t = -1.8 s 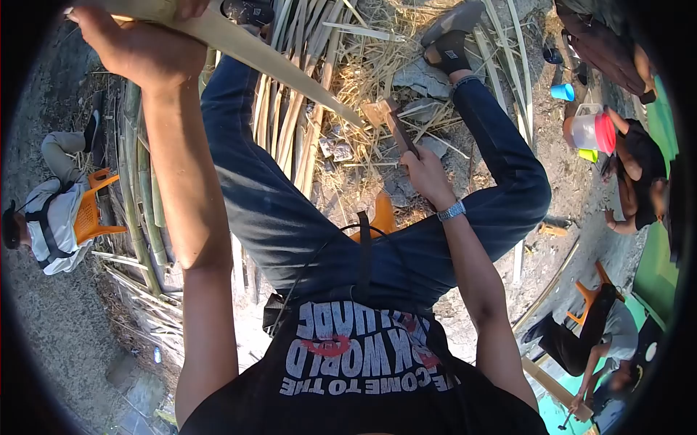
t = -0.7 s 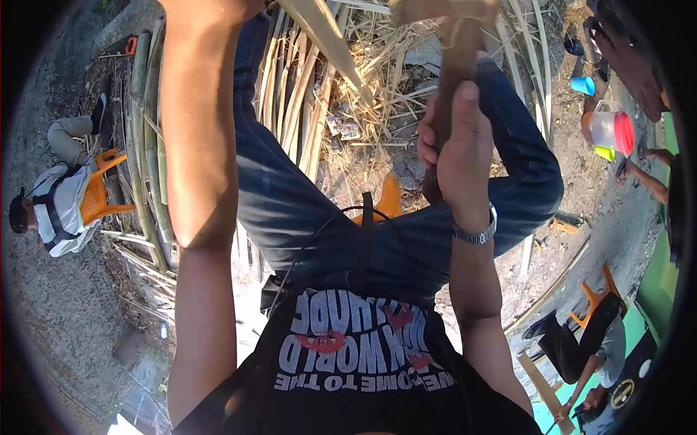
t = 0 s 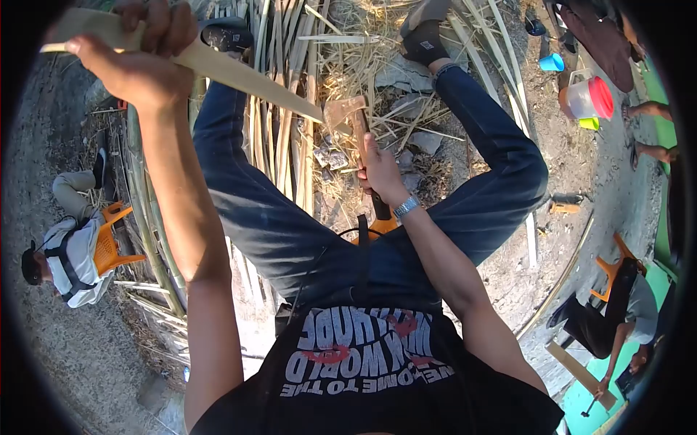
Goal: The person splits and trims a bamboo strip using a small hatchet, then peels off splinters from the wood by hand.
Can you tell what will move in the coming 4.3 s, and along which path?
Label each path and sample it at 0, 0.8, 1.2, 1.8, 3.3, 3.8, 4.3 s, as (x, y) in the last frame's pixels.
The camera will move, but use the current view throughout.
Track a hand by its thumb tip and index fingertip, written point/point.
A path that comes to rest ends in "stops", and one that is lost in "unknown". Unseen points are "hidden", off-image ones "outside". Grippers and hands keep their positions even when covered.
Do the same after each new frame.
small wooden-handled hatchet: (362, 130) (350, 139) (345, 136) (365, 104) (359, 141) (355, 134) (389, 93)
long flat bamboo strip: (223, 69) (227, 77) (224, 81) (242, 93) (220, 87) (203, 99) (177, 99)
left hand: (61, 57)/(136, 27) (62, 57)/(143, 24) (63, 63)/(130, 36) (77, 58)/(150, 35) (70, 64)/(129, 50) (60, 91)/(110, 73) unknown
right hand: (364, 135)/(364, 168) (346, 137)/(357, 161) (363, 139)/(359, 159) (362, 126)/(365, 158) (356, 139)/(360, 166) (354, 135)/(366, 156) (390, 99)/(386, 130)

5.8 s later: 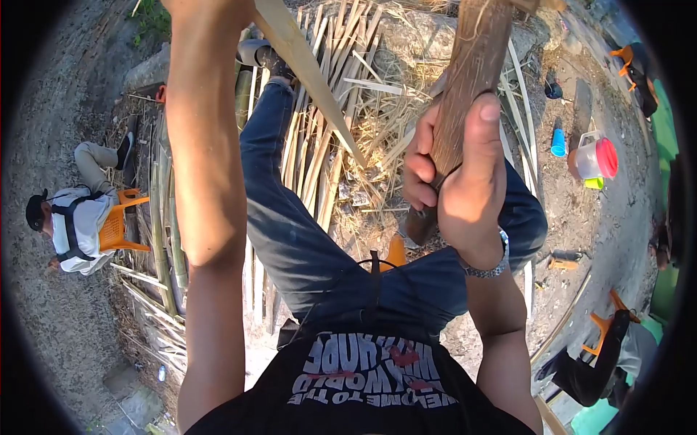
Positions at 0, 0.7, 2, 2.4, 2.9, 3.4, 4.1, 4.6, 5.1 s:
small wooden-handled hatchet: (474, 71) (479, 81) (378, 129) (356, 144) (355, 124) (366, 140) (397, 95) (372, 133) (420, 88)
long flat bamboo strip: (292, 49) (281, 54) (275, 47) (280, 57) (302, 56) (299, 44) (322, 60) (317, 44) (301, 57)
right hand: (453, 104)/(411, 159) (501, 105)/(424, 151) (385, 141)/(379, 180) (359, 155)/(374, 187) (365, 136)/(370, 173) (378, 146)/(374, 185) (396, 120)/(379, 165) (377, 146)/(376, 186) (425, 114)/(388, 155)

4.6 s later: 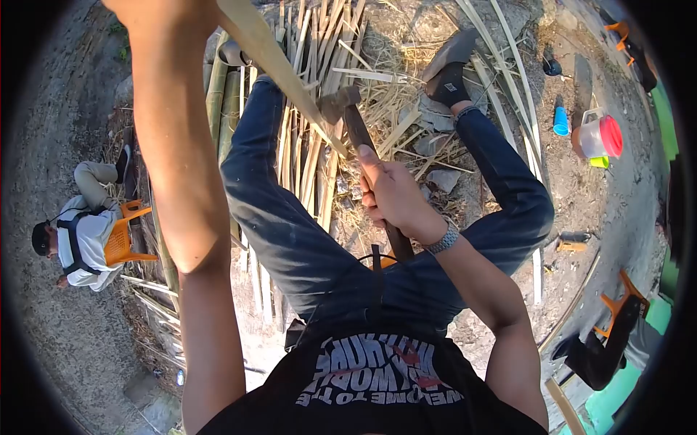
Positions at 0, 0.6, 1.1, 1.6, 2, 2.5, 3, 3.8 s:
small wooden-handled hatchet: (357, 130) (396, 82) (333, 136) (351, 122) (339, 102) (307, 146) (294, 151) (362, 175)
long flat bamboo strip: (264, 52) (251, 69) (241, 78) (214, 95) (194, 109) (170, 120) (168, 130) (166, 133)
right hand: (363, 144)/(367, 185) (403, 112)/(369, 158) (338, 154)/(342, 191) (354, 146)/(342, 180) (329, 141)/(320, 164) (307, 163)/(324, 190) (287, 165)/(308, 191) (361, 178)/(368, 201)

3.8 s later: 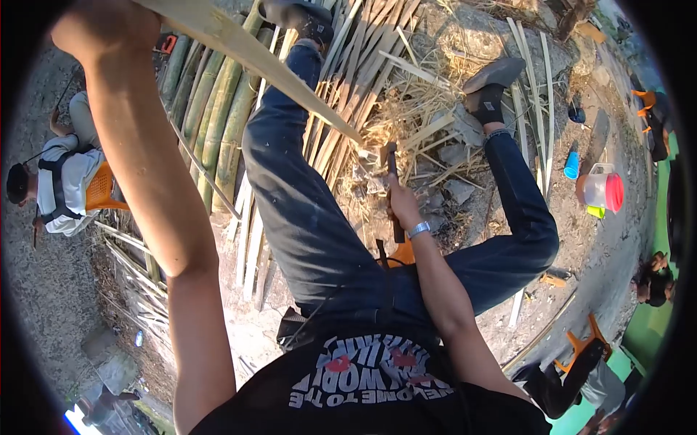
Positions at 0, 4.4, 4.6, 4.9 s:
small wooden-handled hatchet: (392, 169) (434, 87) (453, 86) (485, 85)
long flat bamboo strip: (245, 51) (361, 31) (371, 34) (387, 40)
right hand: (390, 171)/(390, 196) (448, 122)/(443, 149) unknown

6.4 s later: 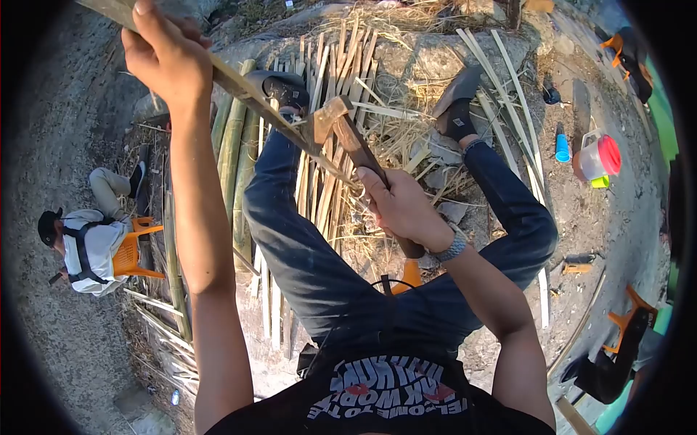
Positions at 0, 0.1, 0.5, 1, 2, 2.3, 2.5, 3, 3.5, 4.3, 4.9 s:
small wooden-handled hatchet: (354, 147) (358, 111) (366, 182) (388, 107) (382, 162) (356, 172) (393, 118) (441, 110) (382, 144) (336, 195) (309, 159)
long flat bamboo strip: (245, 92) (248, 92) (233, 88) (252, 96) (255, 101) (260, 93) (251, 98) (258, 101) (225, 103) (219, 130) (219, 124)
left hand: (142, 2)/(168, 15) (143, 2)/(165, 16) (138, 6)/(164, 19) (142, 2)/(176, 15) outside/(183, 0) outside/(189, 3) (135, 7)/(166, 21) outside/(182, 12) (116, 38)/(142, 46) (104, 50)/(138, 55) (102, 47)/(139, 55)
right hand: (355, 165)/(367, 177) (359, 141)/(370, 158) (369, 195)/(381, 207) (382, 152)/(382, 185) (379, 182)/(385, 205) (358, 193)/(364, 208) (382, 165)/(385, 193) (386, 160)/(380, 177) (388, 166)/(380, 193) (344, 187)/(334, 205) (319, 155)/(308, 179)

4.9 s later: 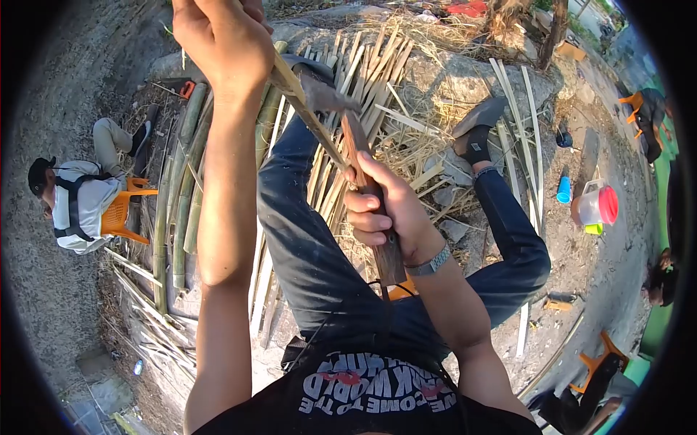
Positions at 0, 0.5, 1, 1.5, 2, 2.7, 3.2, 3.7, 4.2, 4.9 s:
small wooden-handled hatchet: (358, 152) (382, 144) (381, 172) (393, 168) (443, 115) (442, 110) (504, 117) (378, 163) (441, 143) (424, 134)
long flat bamboo strip: (294, 92) (303, 128) (294, 122) (286, 102) (302, 106) (320, 93) (318, 92) (297, 87) (329, 108) (302, 95)
right hand: (369, 151)/(354, 172) (391, 164)/(400, 166) (388, 192)/(397, 195) (397, 185)/(404, 183) (407, 154)/(409, 158) (423, 135)/(444, 139) (467, 125)/(465, 131) (383, 192)/(389, 190) (417, 179)/(419, 182) (394, 185)/(402, 183)

